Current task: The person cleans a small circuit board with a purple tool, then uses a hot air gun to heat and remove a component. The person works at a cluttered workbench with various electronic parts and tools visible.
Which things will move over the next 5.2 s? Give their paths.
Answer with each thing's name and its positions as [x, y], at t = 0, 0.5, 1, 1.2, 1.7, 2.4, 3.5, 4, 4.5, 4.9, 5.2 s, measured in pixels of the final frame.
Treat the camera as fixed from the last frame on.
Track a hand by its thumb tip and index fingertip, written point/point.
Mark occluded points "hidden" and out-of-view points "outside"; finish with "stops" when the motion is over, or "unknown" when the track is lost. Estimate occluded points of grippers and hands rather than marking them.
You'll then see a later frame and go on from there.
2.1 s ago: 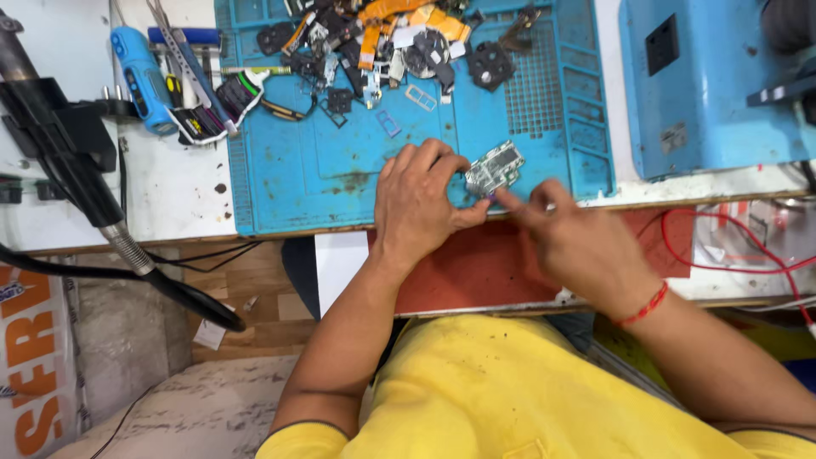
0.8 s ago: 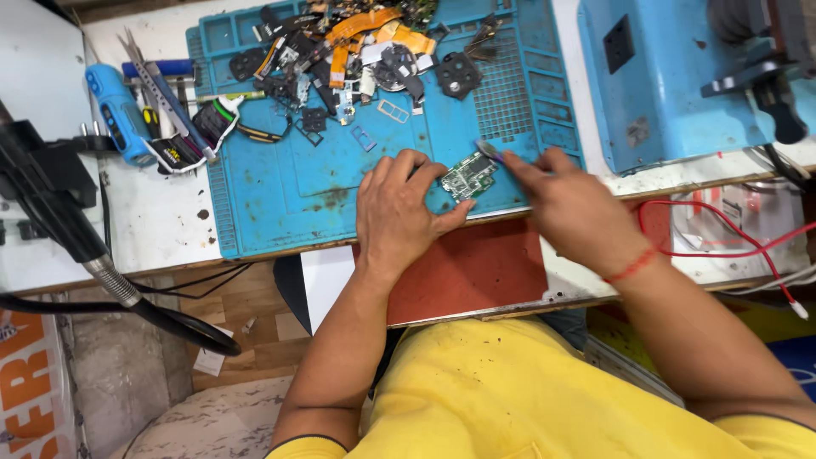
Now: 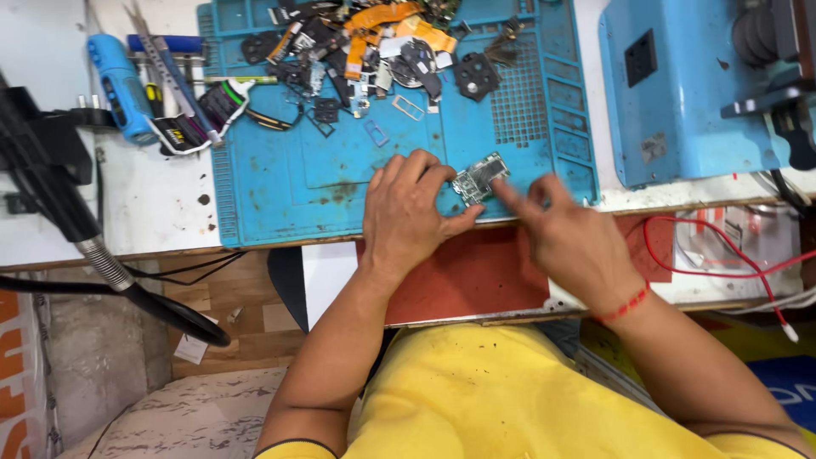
purple toothbrush: [515, 204] [507, 217] [504, 219] [512, 204] [523, 195] [516, 199] [514, 218] [506, 211] [528, 188] [503, 221] [520, 189]
right hand: [531, 221]/[498, 180] [526, 225]/[494, 186] [537, 223]/[497, 186] [532, 216]/[498, 180] [524, 227]/[501, 194] [528, 216]/[496, 186] [507, 230]/[479, 182] [527, 222]/[492, 185] [535, 209]/[506, 175] [517, 237]/[489, 195] [528, 229]/[497, 187]

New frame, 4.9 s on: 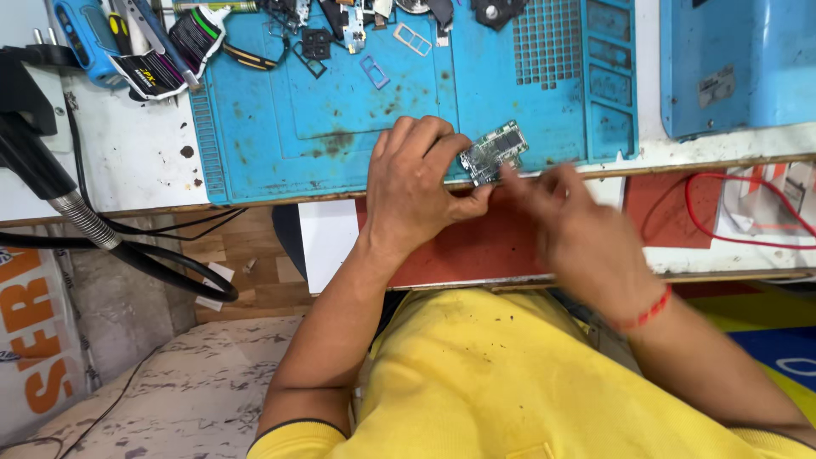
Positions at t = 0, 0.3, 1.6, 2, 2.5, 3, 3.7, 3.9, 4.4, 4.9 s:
small green circuit board: [495, 152] [491, 149] [474, 172] [474, 172] [474, 172] [474, 172] [481, 130] [481, 132] [475, 140] [473, 140]
purple toothbrush: [523, 191] [544, 153] [574, 58] [546, 64] [575, 56] stops
black hot air gun with hose: [23, 147] [23, 147] [23, 147] outside [359, 249] [327, 244] [347, 165] [336, 164] [324, 112] [323, 147]
left hand: [483, 182]/[463, 145] [484, 183]/[459, 140] [63, 213]/[80, 169] outside [296, 241]/[296, 246] [381, 204]/[420, 175] [395, 120]/[411, 122] [381, 119]/[398, 120] [409, 92]/[417, 107] [401, 112]/[412, 113]
right hand: [539, 211]/[508, 162] [551, 201]/[518, 152] [570, 106]/[570, 66] [560, 99]/[552, 80] [463, 244]/[465, 146] [470, 214]/[493, 134] [505, 152]/[500, 97] [511, 153]/[500, 100] [508, 146]/[496, 110] [500, 144]/[491, 113]

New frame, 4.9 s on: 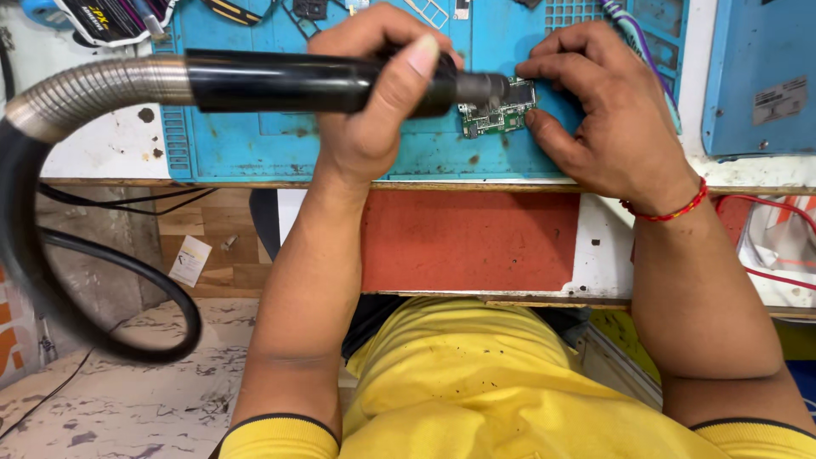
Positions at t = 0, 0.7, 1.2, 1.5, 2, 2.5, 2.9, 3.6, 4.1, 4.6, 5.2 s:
black hot air gun with hose: [319, 84] [324, 86] [348, 84] [342, 84] [344, 75] [342, 72] [348, 76] [338, 83] [340, 86] [336, 83] [341, 89]
left hand: [424, 45]/[436, 54] [431, 49]/[439, 60] [462, 63]/[466, 69] [444, 43]/[447, 56] [451, 51]/[453, 62] [438, 39]/[433, 54] [443, 43]/[441, 60] [445, 52]/[443, 62] [439, 48]/[439, 54] [444, 60]/[447, 63] [447, 56]/[447, 65]
right hand: [530, 115]/[526, 75] [530, 110]/[529, 63] [537, 108]/[530, 59] [534, 109]/[530, 59] [532, 106]/[533, 55] [532, 106]/[532, 56] [531, 110]/[530, 61] stops

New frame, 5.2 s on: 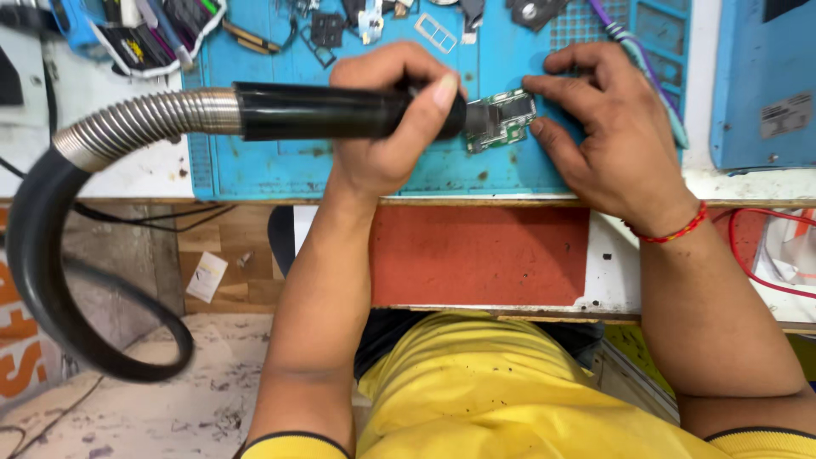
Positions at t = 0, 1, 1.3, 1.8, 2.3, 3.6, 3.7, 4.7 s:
black hot air gun with hose: [348, 112] [348, 113] [347, 111] [346, 113] [348, 121] [364, 114] [357, 111] [380, 119]
left hand: [448, 79]/[449, 88] [456, 94]/[461, 90] [448, 80]/[451, 84] [443, 89]/[447, 89] [444, 77]/[448, 81] [465, 98]/[465, 101] [460, 87]/[461, 90] [422, 92]/[424, 92]
right hand: [535, 125]/[529, 78] [532, 125]/[521, 81] [530, 124]/[520, 82] [529, 123]/[521, 79] [537, 123]/[527, 85] [532, 124]/[526, 86] [530, 125]/[525, 87] [552, 136]/[550, 89]

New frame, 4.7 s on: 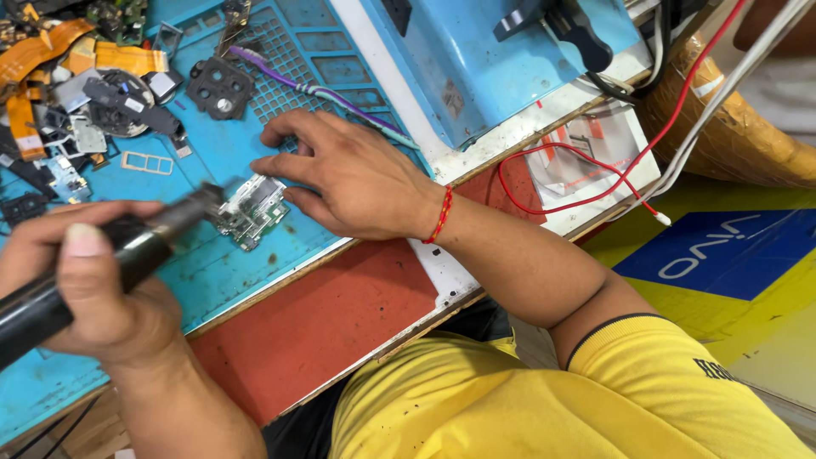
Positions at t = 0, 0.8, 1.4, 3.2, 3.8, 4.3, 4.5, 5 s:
black hot air gun with hose: [77, 287] [65, 292] [18, 317] hidden [27, 297] [21, 299] [39, 294] [15, 305]
left hand: [103, 243]/[130, 230] [121, 235]/[145, 226] [116, 226]/[137, 225] unknown
right hand: [292, 200]/[258, 168] [291, 201]/[256, 169] [286, 200]/[254, 180] [296, 190]/[277, 171] [299, 193]/[264, 174] stops

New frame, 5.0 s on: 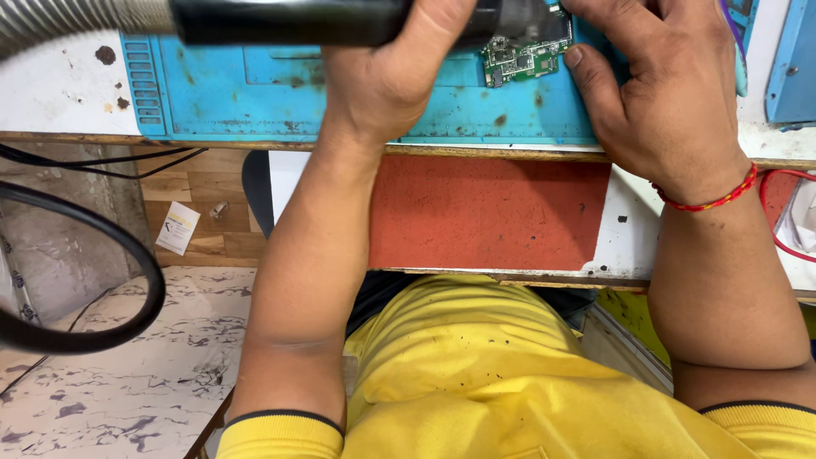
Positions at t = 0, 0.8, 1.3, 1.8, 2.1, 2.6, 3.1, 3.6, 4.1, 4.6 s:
small green circuit board: [527, 46] [532, 60] [530, 62] [551, 51] [537, 62] [534, 59] [532, 60] [529, 59] [532, 52] [536, 56]
black hot air gun with hose: [331, 18] [344, 19] [350, 40] [366, 15] [362, 35] [350, 25] [345, 16] [350, 35] [350, 28] [364, 30]
left hand: outside/[481, 5] outside/[489, 7] outside outside [496, 0]/[493, 11] outside/[488, 4] outside outside outside outside/[497, 3]
right hand: [594, 66]/[588, 23] [581, 73]/[581, 18] [574, 72]/[573, 12] [590, 58]/[595, 2] [581, 71]/[580, 10] [577, 74]/[579, 15] [574, 73]/[580, 15] [574, 71]/[581, 19] [575, 68]/[584, 9] [576, 69]/[582, 16]

